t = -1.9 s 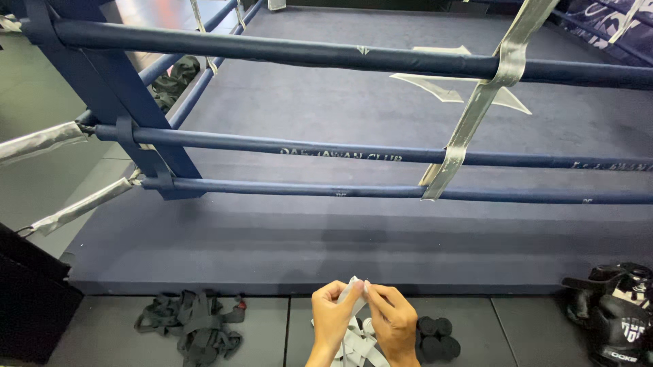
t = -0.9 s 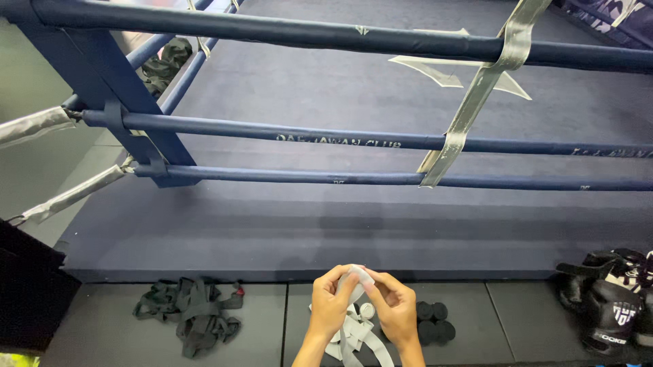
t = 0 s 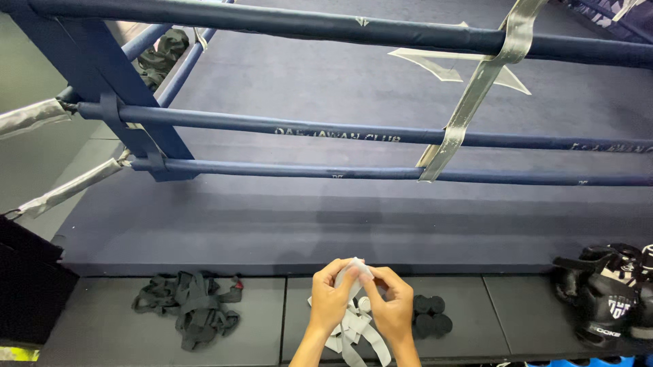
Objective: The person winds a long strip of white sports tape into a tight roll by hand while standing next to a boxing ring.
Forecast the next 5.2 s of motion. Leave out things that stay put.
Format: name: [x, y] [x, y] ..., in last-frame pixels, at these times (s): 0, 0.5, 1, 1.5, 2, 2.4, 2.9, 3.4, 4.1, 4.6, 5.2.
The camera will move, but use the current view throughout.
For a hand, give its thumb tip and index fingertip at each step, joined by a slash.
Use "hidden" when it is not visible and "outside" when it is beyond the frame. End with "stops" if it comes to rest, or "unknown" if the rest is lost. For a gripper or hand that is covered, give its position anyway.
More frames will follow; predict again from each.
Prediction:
white sports tape roll: [358, 268] [360, 268] [357, 272] [365, 273] [394, 267] [406, 262] [411, 264] [418, 265] [425, 261] [427, 264] [432, 263]
left hand: [358, 267]/[366, 265] [357, 267]/[367, 264] [355, 266]/[358, 275] [366, 271]/[366, 284] [390, 267]/[397, 267] [404, 260]/[413, 264] [409, 261]/[417, 266] [418, 263]/[423, 267] [425, 260]/[431, 266] [429, 263]/[428, 275] [430, 262]/[431, 279]
right hand: [363, 275]/[358, 271] [363, 277]/[359, 263] [364, 281]/[360, 268] [374, 278]/[371, 271] [397, 274]/[393, 267] [410, 275]/[407, 255] [421, 278]/[415, 265] [426, 277]/[425, 268] [431, 272]/[428, 259] [438, 270]/[438, 265] [442, 270]/[440, 266]

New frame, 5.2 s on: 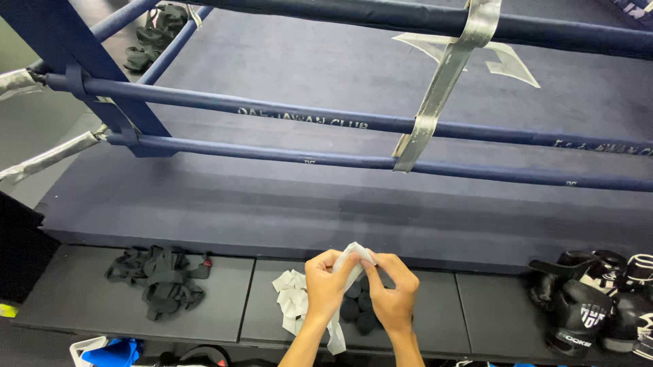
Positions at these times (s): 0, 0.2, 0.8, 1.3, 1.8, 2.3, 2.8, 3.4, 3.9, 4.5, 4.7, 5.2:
white sports tape roll: [358, 253] [354, 254] [354, 254] [357, 254] [359, 253] [349, 250] [312, 249] [286, 254] [274, 256] [270, 261] [266, 258] [288, 253]
left hand: [357, 252]/[356, 270] [355, 254]/[358, 261] [357, 252]/[362, 263] [360, 255]/[362, 265] [356, 254]/[359, 262] [344, 253]/[346, 260] [312, 249]/[321, 244] [284, 256]/[292, 247] [270, 253]/[278, 262] [274, 257]/[274, 268] [265, 256]/[274, 256] [286, 251]/[292, 257]
right hand: [365, 261]/[364, 256] [364, 264]/[361, 256] [364, 265]/[363, 259] [368, 263]/[367, 256] [364, 263]/[366, 252] [354, 258]/[353, 250] [319, 256]/[310, 253] [291, 262]/[285, 251] [273, 267]/[276, 255] [271, 270]/[273, 262] [273, 266]/[273, 253] [289, 262]/[293, 250]

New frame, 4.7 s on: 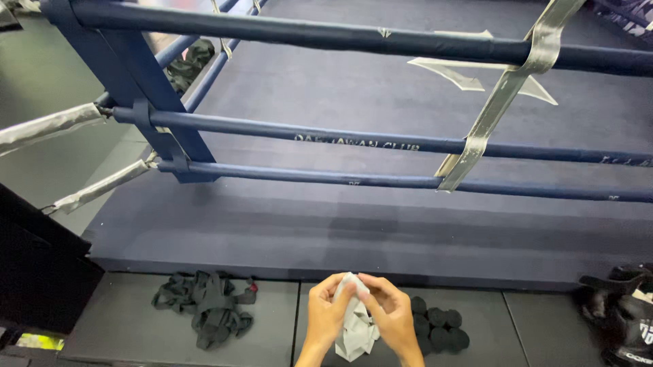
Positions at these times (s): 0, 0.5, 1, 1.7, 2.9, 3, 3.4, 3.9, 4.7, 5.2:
white sports tape roll: [353, 283] [375, 278] [413, 270] [456, 281] [401, 263] [397, 263] [383, 265] [370, 275] [359, 274] [363, 272]
left hand: [355, 282]/[361, 282] [374, 276]/[378, 282] [416, 273]/[416, 281] [454, 278]/[453, 283] [400, 263]/[400, 272] [398, 261]/[398, 268] [384, 266]/[385, 267] [370, 274]/[375, 273] [359, 274]/[364, 269] [361, 271]/[365, 276]
right hand: [361, 292]/[358, 279] [377, 287]/[379, 275] [416, 278]/[416, 269] [459, 289]/[460, 278] [404, 272]/[396, 264] [398, 272]/[395, 261] [391, 270]/[381, 266] [377, 282]/[367, 270] [370, 278]/[359, 270] [364, 282]/[366, 273]

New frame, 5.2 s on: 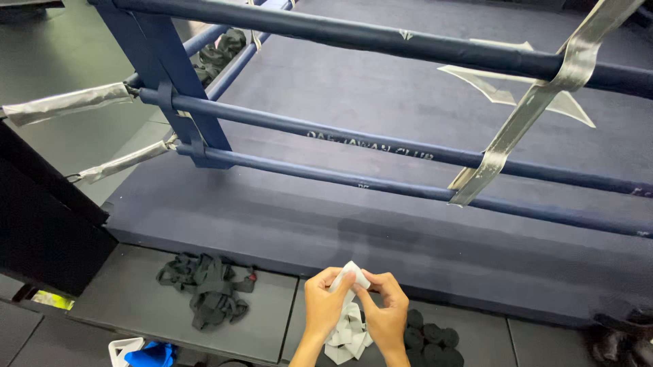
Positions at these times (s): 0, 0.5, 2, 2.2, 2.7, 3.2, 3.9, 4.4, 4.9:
white sports tape roll: [355, 274] [360, 270] [390, 277] [393, 281] [400, 283] [402, 282] [398, 276] stops
left hand: [353, 272]/[357, 278] [351, 271]/[353, 279] [388, 273]/[392, 280] [393, 280]/[397, 274] [397, 285]/[392, 296] [401, 284]/[402, 276] [397, 276]/[401, 273] [399, 271]/[398, 281] [397, 273]/[398, 282]
right hand: [355, 284]/[358, 276] [360, 280]/[360, 269] [388, 289]/[389, 274] [407, 279]/[389, 297] [400, 292]/[400, 289] [410, 285]/[395, 278] [409, 283]/[398, 298] [401, 285]/[401, 270] [406, 284]/[406, 271]

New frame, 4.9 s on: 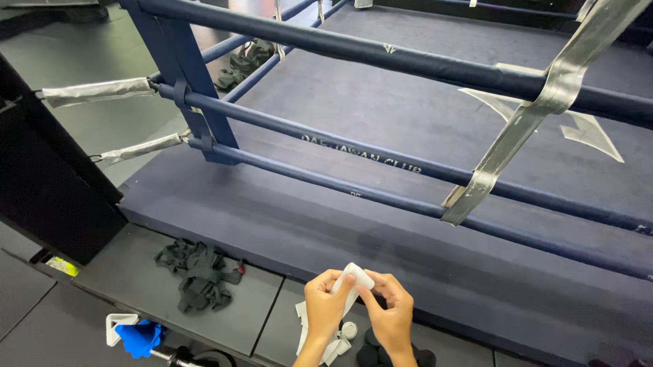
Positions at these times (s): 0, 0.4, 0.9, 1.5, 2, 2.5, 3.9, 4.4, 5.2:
left hand: [352, 275]/[354, 284] [354, 283]/[360, 279] [351, 286]/[360, 282] [345, 282]/[349, 289] [344, 287]/[345, 288] [345, 285]/[345, 292] [349, 270]/[351, 273] [353, 270]/[355, 278] [354, 273]/[359, 270]
right hand: [359, 286]/[361, 274] [365, 292]/[356, 285] [359, 302]/[360, 276] [347, 296]/[351, 280] [350, 291]/[350, 278] [361, 292]/[360, 278] [352, 277]/[354, 263] [366, 279]/[365, 264] [357, 289]/[363, 273]

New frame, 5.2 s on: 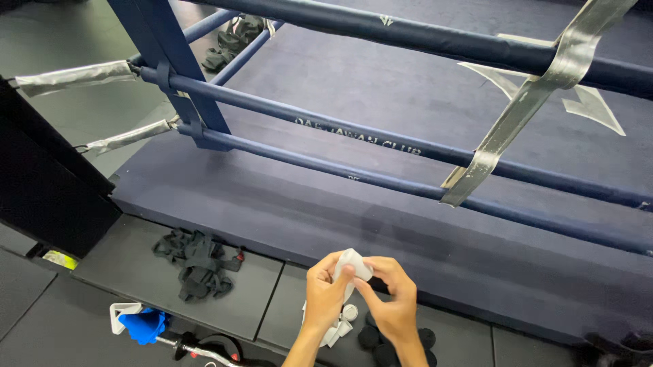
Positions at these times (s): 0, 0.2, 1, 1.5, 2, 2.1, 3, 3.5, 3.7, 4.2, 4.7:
white sports tape roll: [355, 264] [358, 269] [360, 263] [363, 269] [365, 272] [367, 275] [372, 289] [372, 272] [371, 270] [375, 266] [369, 272]
left hand: [353, 263]/[357, 258] [358, 271]/[361, 262] [356, 265]/[356, 269] [357, 272]/[362, 266] [361, 275]/[365, 266] [363, 276]/[368, 266] [363, 293]/[373, 287] [371, 271]/[371, 272] [367, 263]/[371, 268] [367, 266]/[373, 266] [377, 273]/[379, 274]
right hand: [356, 279]/[362, 263] [366, 277]/[357, 263] [365, 275]/[365, 257] [368, 285]/[363, 267] [365, 291]/[376, 265] [378, 286]/[368, 267] [353, 312]/[367, 318] [353, 286]/[358, 285] [376, 279]/[355, 282] [365, 276]/[377, 276] [369, 284]/[375, 265]

